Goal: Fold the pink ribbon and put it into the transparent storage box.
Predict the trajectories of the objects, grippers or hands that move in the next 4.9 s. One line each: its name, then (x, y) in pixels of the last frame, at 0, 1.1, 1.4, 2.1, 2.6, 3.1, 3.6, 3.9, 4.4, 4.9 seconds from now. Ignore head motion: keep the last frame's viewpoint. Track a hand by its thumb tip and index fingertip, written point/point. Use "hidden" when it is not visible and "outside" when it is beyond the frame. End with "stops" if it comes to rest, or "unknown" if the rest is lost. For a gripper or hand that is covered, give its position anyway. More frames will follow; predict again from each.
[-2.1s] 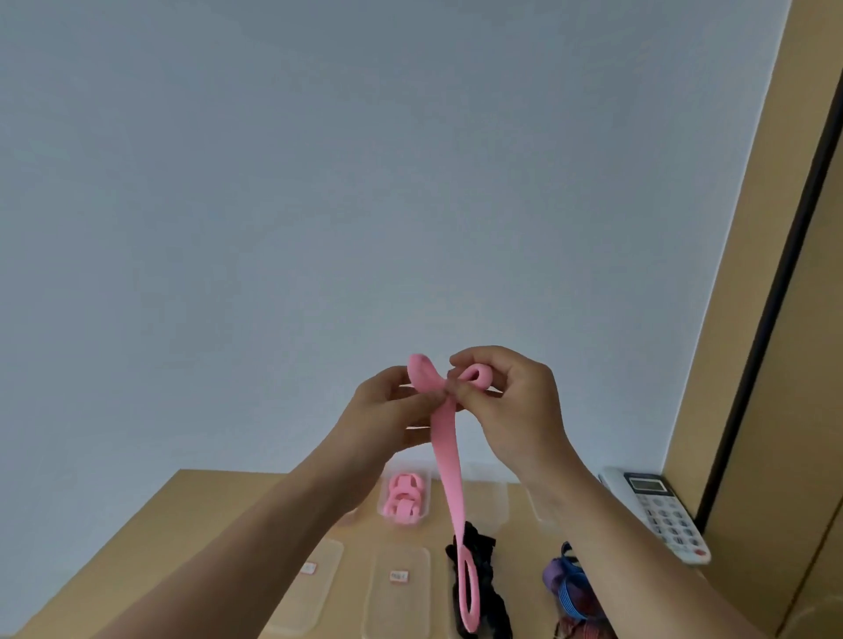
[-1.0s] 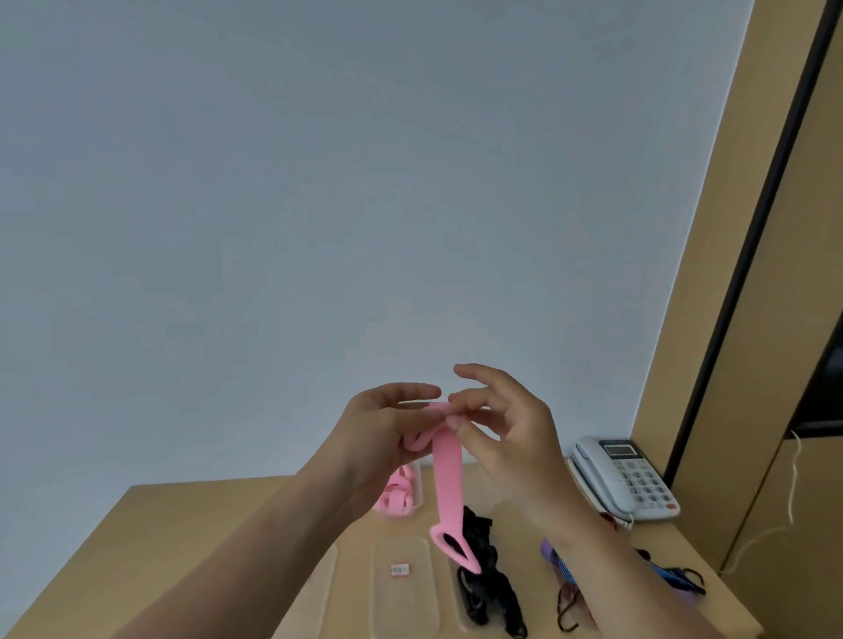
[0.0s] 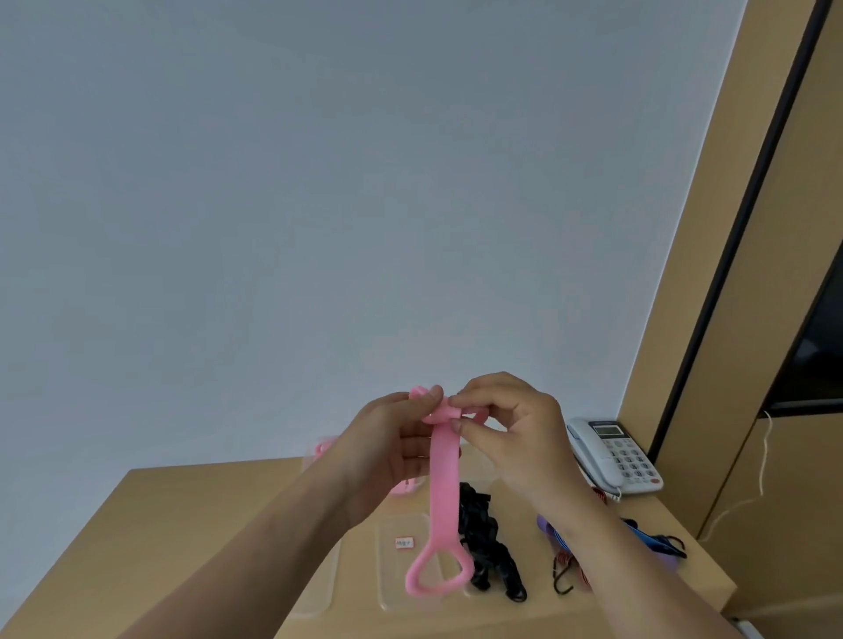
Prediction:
pink elastic band with loop handles: (444, 468) (439, 482) (444, 468) (457, 475) (485, 461) (498, 457) (498, 448) (523, 465) (529, 490) (452, 511)
left hand: (441, 389)/(458, 412) (438, 456)/(445, 431) (459, 436)/(475, 430) (452, 449)/(473, 442) (485, 449)/(475, 414) (498, 423)/(518, 445) (489, 448)/(494, 431) (508, 473)/(525, 443) (527, 480)/(518, 474) (450, 507)/(448, 493)
right hand: (459, 423)/(447, 404) (456, 450)/(455, 424) (463, 435)/(459, 421) (477, 473)/(452, 438) (496, 442)/(494, 418) (508, 457)/(508, 433) (521, 431)/(518, 409) (533, 435)/(516, 441) (528, 489)/(529, 459) (461, 517)/(464, 505)

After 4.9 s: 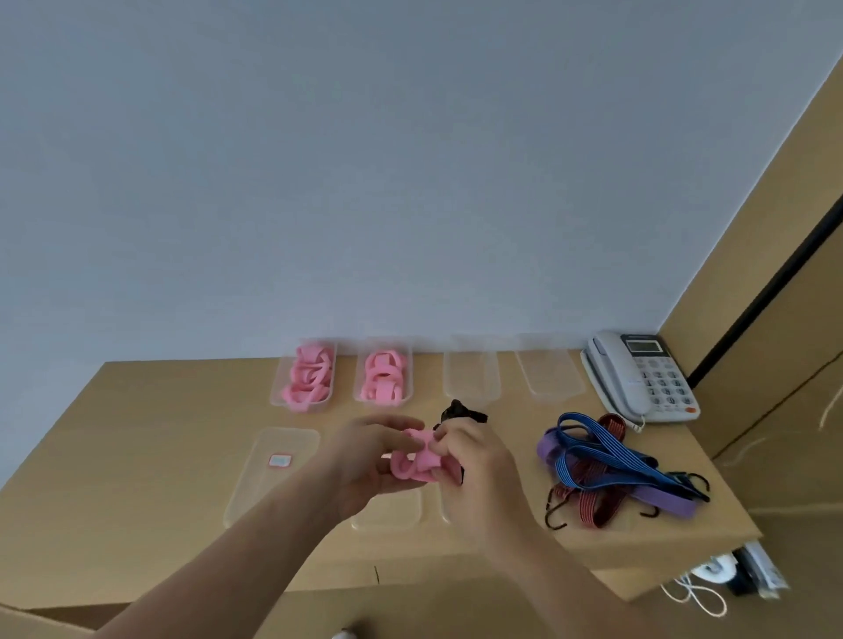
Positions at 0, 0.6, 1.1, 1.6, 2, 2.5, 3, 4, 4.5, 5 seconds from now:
pink elastic band with loop handles: (421, 460) (362, 404) (404, 367) (410, 368) (406, 372) (381, 391) (382, 400) (392, 397) stops
left hand: (420, 455)/(422, 435) (353, 392)/(358, 398) (368, 384)/(383, 380) (385, 380)/(386, 386) (386, 382)/(388, 380) (382, 376)/(385, 372) (386, 378)/(387, 374) (385, 389)/(387, 377) (378, 391)/(388, 377) (395, 405)/(402, 392)
right hand: (433, 466)/(435, 458) (368, 412)/(363, 389) (407, 374)/(407, 362) (414, 373)/(414, 360) (410, 378)/(407, 365) (392, 399)/(379, 387) (396, 394)/(383, 385) (399, 380)/(396, 381) (411, 376)/(401, 372) (466, 401)/(464, 396)

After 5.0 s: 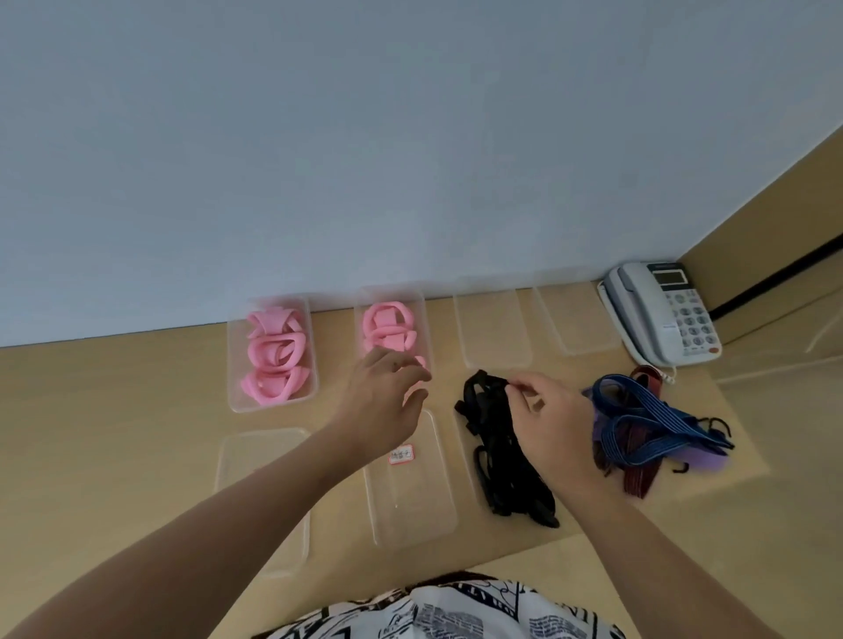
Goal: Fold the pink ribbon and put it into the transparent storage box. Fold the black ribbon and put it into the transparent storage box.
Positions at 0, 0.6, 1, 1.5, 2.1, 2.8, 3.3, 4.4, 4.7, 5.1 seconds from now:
black strap with hooks: (501, 448) (497, 443) (594, 419) (691, 504) outside outside outside outside outside outside
left hand: (416, 397)/(424, 380) (474, 435)/(480, 421) (596, 439)/(614, 400) (618, 515)/(627, 532) outside/(603, 638) outside outside/(451, 634) outside outside outside
right hand: (511, 388)/(508, 381) (512, 435)/(517, 431) (612, 399)/(605, 403) (792, 424)/(806, 460) (582, 602)/outside outside outside outside outside outside

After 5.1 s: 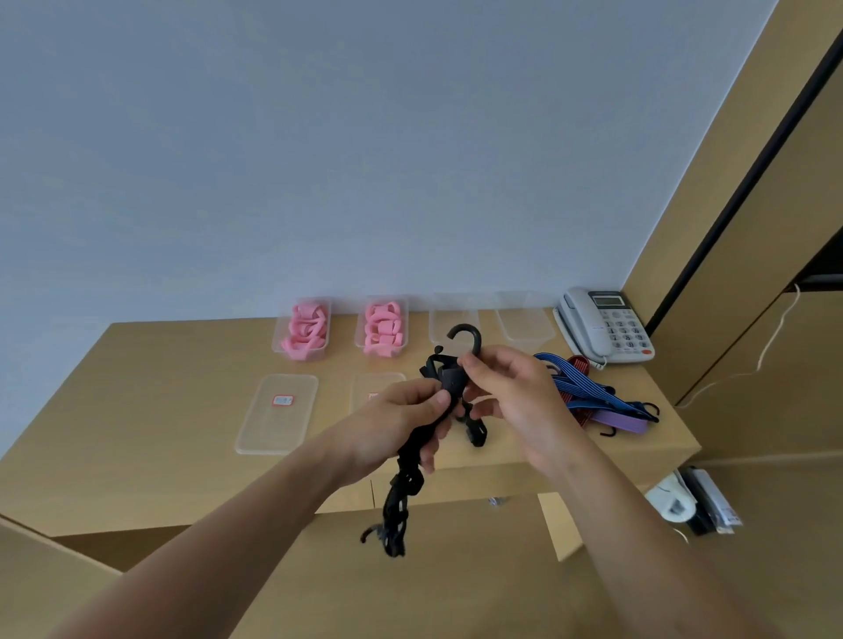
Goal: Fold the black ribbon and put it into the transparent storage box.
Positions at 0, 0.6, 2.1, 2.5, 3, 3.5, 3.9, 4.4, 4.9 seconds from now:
black strap with hooks: (421, 435) (442, 427) (466, 454) (470, 454) (481, 441) (478, 441) (471, 416) (474, 427) (472, 410)
left hand: (450, 397)/(453, 420) (429, 355)/(462, 391) (469, 429)/(485, 448) (465, 397)/(487, 410) (480, 433)/(502, 402) (490, 425)/(489, 391) (456, 373)/(487, 429) (478, 404)/(501, 399) (472, 440)/(490, 388)
right hand: (463, 356)/(456, 367) (453, 393)/(451, 377) (486, 396)/(486, 372) (514, 423)/(483, 397) (505, 416)/(518, 379) (492, 421)/(484, 389) (496, 407)/(502, 371) (509, 415)/(483, 394) (478, 399)/(468, 387)

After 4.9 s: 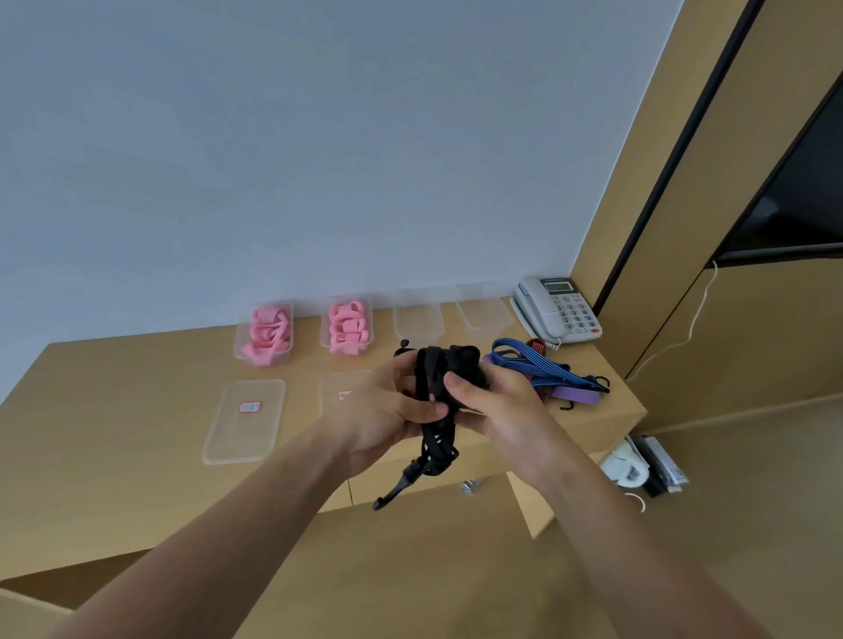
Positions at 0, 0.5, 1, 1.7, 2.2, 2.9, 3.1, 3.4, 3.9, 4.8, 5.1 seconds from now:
black strap with hooks: (441, 389) (464, 385) (442, 402) (467, 393) (468, 403) (470, 382) (457, 353) (424, 316) (409, 303) stops
left hand: (444, 416)/(457, 367) (457, 395)/(466, 416) (439, 362)/(460, 376) (454, 402)/(468, 373) (477, 376)/(491, 384) (488, 353)/(497, 353) (463, 338)/(467, 343) (419, 286)/(442, 305) (408, 319)/(404, 319) (407, 336)/(406, 321) (407, 334)/(407, 319)
right hand: (446, 377)/(436, 368) (453, 372)/(459, 341) (475, 418)/(432, 373) (460, 409)/(471, 361) (480, 427)/(463, 369) (477, 378)/(477, 344) (463, 352)/(463, 328) (417, 322)/(426, 297) (417, 313)/(410, 296) (420, 324)/(418, 323) (416, 319)/(409, 316)

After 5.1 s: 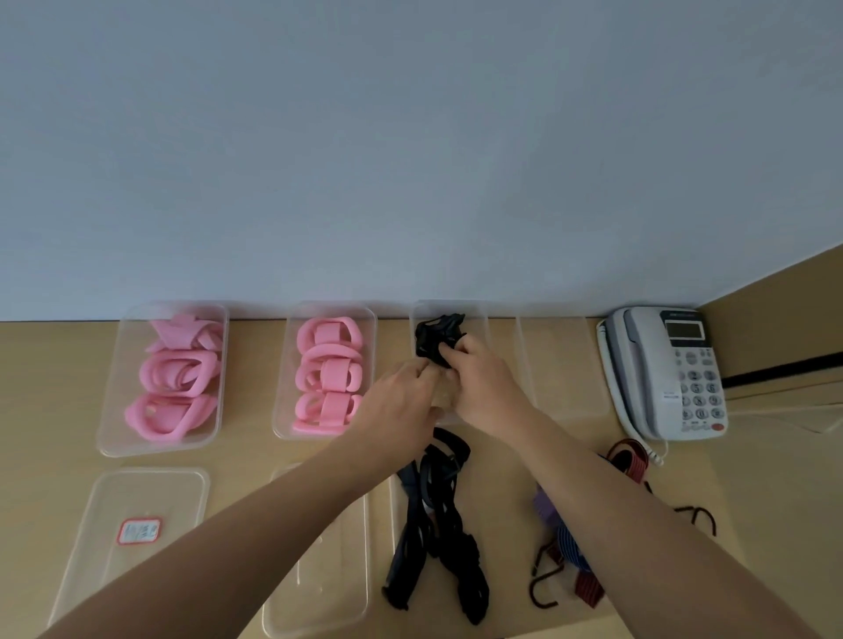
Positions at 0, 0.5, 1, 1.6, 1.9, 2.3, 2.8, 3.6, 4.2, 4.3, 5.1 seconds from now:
black strap with hooks: (432, 516) (432, 516) (463, 542) outside hidden hidden hidden hidden hidden hidden hidden
left hand: (431, 412)/(435, 380) (422, 431)/(426, 412) (436, 557)/(445, 479) outside unknown
right hand: (450, 369)/(438, 352) (474, 446)/(475, 437) (474, 570)/(492, 546) outside unknown

